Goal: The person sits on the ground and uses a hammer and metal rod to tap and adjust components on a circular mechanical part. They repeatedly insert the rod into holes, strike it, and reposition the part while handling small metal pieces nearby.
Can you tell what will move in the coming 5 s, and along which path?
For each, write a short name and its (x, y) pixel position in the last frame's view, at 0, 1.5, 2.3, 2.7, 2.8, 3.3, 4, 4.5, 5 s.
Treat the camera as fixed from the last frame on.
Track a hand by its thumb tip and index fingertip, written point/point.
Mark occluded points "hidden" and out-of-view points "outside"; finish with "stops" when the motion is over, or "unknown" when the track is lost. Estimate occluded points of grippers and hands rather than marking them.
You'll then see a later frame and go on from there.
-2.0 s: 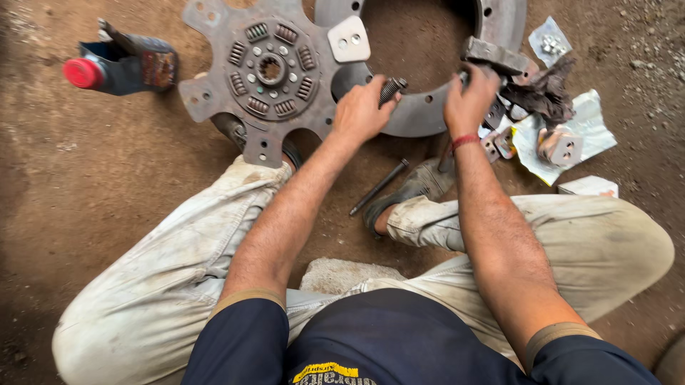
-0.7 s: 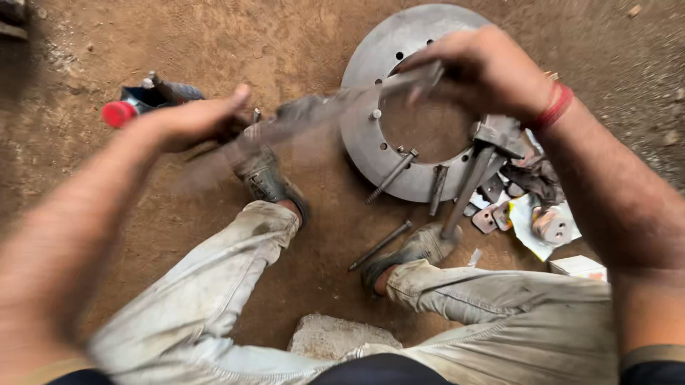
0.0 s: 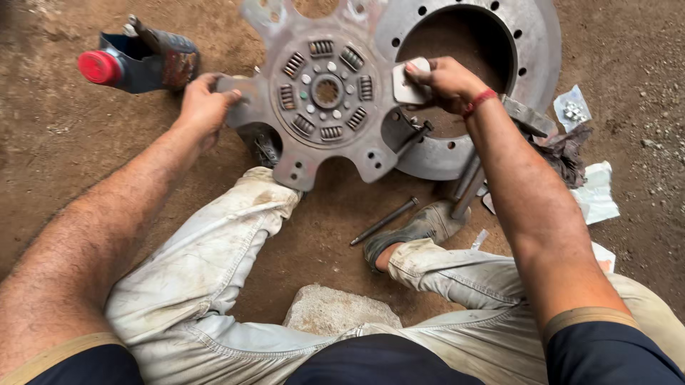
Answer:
star-shaped clutch disc: (326, 92) (314, 92) (319, 85) (320, 83) (317, 80) (317, 85) stops
metal hammer: (487, 158) (487, 158) (501, 153) (503, 145) (501, 145) (498, 149) (496, 147) (505, 147) (498, 144)
long dark bolt rod: (410, 142) (410, 142) (410, 142) (410, 142) (410, 142) (410, 142) (410, 142) (410, 142) (419, 125)
left hand: (237, 93)/(229, 78) (223, 105)/(217, 84) (230, 108)/(215, 92) (231, 107)/(212, 91) (229, 108)/(215, 94) (231, 110)/(215, 95) (229, 105)/(212, 91) (341, 112)/(361, 101) (417, 142)/(424, 128)
right hand: (408, 70)/(406, 80) (396, 51)/(394, 51) (478, 150)/(509, 140) (480, 148)/(514, 137) (478, 149)/(512, 137) (471, 151)/(508, 139) (472, 153)/(497, 148) (471, 156)/(495, 151) (489, 148)/(508, 152)

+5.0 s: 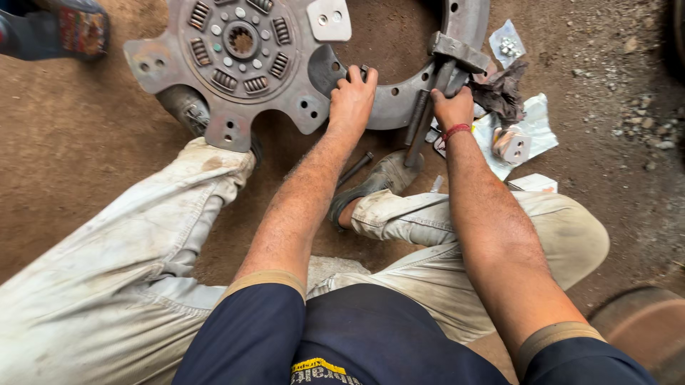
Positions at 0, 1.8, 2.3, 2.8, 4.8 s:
metal hammer: (441, 83) hidden (406, 140) (433, 96) (459, 98)
long dark bolt rod: (362, 75) (337, 7) (340, 15) (344, 23) hidden
left hand: (361, 93)/(365, 77) (339, 10)/(341, 2) unknown
right hand: (435, 90)/(454, 92) (540, 162)/(479, 158) (468, 68)/(433, 119) (441, 80)/(435, 113) (451, 67)/(435, 95)

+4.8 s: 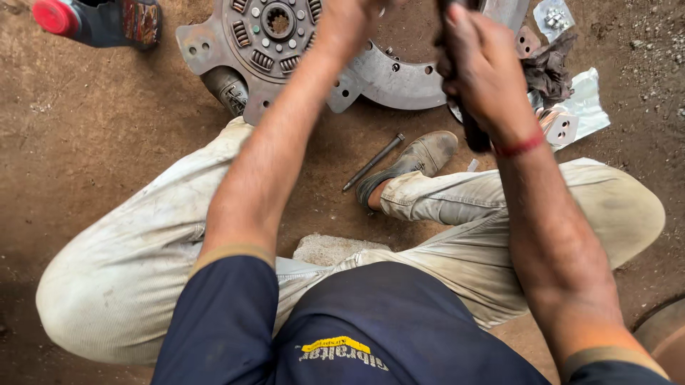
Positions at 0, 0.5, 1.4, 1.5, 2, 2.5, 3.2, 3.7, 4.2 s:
metal hammer: (455, 32) (459, 82) (443, 117) (443, 117) (443, 117) (443, 117) (453, 102) (451, 85) (489, 67)
short thick metal punch: hidden hidden (467, 118) (475, 117) (531, 23) (398, 85) outside hidden hidden
left hand: (382, 1)/outside (369, 129)/(370, 126) (424, 140)/(426, 148) (420, 144)/(417, 147) (418, 135)/(417, 137) (393, 59)/(405, 67) (364, 3)/outside unknown
right hand: (455, 15)/(441, 50) (454, 104)/(467, 101) (473, 118)/(482, 116) (473, 123)/(486, 119) (521, 51)/(535, 46) (440, 85)/(452, 93) (447, 114)/(453, 118) (443, 119)/(451, 122) (449, 124)/(459, 115)

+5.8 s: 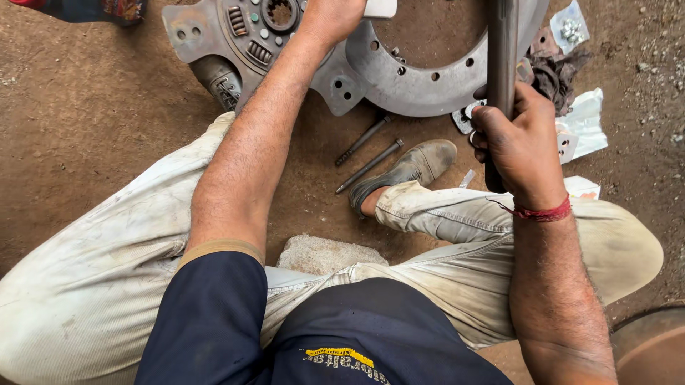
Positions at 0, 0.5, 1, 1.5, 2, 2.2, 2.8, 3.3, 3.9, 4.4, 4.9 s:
metal hammer: (501, 59) (506, 56) (414, 34) (433, 27) (421, 37) (430, 27) (362, 35) (371, 23) (385, 28) (457, 38) (461, 70)
short thick metal punch: hidden hidden hidden outside outside outside (385, 135) (373, 151) (372, 155) (387, 103) (410, 72)
right hand: (477, 109)/(483, 110) (476, 98)/(478, 104) (410, 52)/(428, 73) (429, 50)/(429, 71) (424, 62)/(426, 78) (432, 56)/(429, 88) (374, 28)/(377, 52) (382, 12)/(383, 45) (395, 12)/(395, 50) (449, 36)/(466, 60) (451, 88)/(472, 85)

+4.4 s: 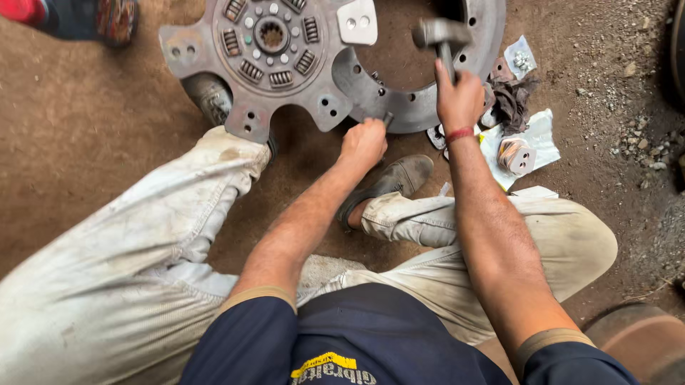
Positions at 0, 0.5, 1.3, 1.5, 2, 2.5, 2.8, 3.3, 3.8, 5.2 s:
star-shaped clutch disc: (271, 35) (271, 35) (271, 35) (293, 36) (334, 52) (355, 145) (344, 156) (360, 134) (381, 126) (456, 157)
metal hammer: (447, 64) (446, 93) (474, 99) (491, 113) stops
short thick metal punch: (385, 122) (407, 94) (454, 80) (454, 80) hidden hidden hidden hidden hidden hidden
left hand: (378, 137)/(375, 135) (386, 119)/(388, 113) (318, 7)/(305, 1) outside/(230, 5) (300, 7)/(292, 38) (326, 112)/(320, 133) (322, 133)/(320, 148) (331, 125)/(333, 134) (395, 67)/(407, 71) (500, 205)/(539, 112)
right hand: (437, 62)/(452, 84) (436, 109)/(455, 107) (424, 86)/(435, 82) (361, 70)/(363, 78) (420, 74)/(418, 78) (556, 109)/(539, 72) (491, 114)/(477, 94) (508, 99)/(523, 33) (428, 153)/(474, 82) (430, 186)/(456, 138)

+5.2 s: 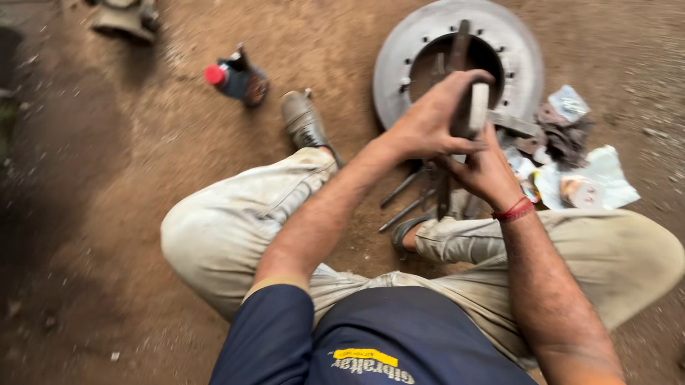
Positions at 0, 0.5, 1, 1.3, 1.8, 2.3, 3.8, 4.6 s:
star-shaped clutch disc: (455, 134) (448, 117) (416, 92) (416, 90) (417, 83) (430, 100) (431, 96) (436, 111)
slim steel rod: (308, 93) (308, 93) (292, 98) (298, 99) (293, 64) (370, 85) (208, 29) (205, 39)
left hand: (482, 150)/(486, 72) (427, 57)/(424, 20) (288, 110)/(288, 113) (292, 116)/(294, 120) (300, 69)/(297, 78) (366, 103)/(359, 102) (213, 30)/(199, 26) (262, 15)/(305, 41)
right hand: (437, 158)/(454, 121) (440, 145)/(453, 148) (435, 131)/(448, 135) (429, 129)/(447, 139) (428, 123)/(439, 123) (438, 132)/(456, 149) (437, 121)/(461, 129) (440, 123)/(453, 117)

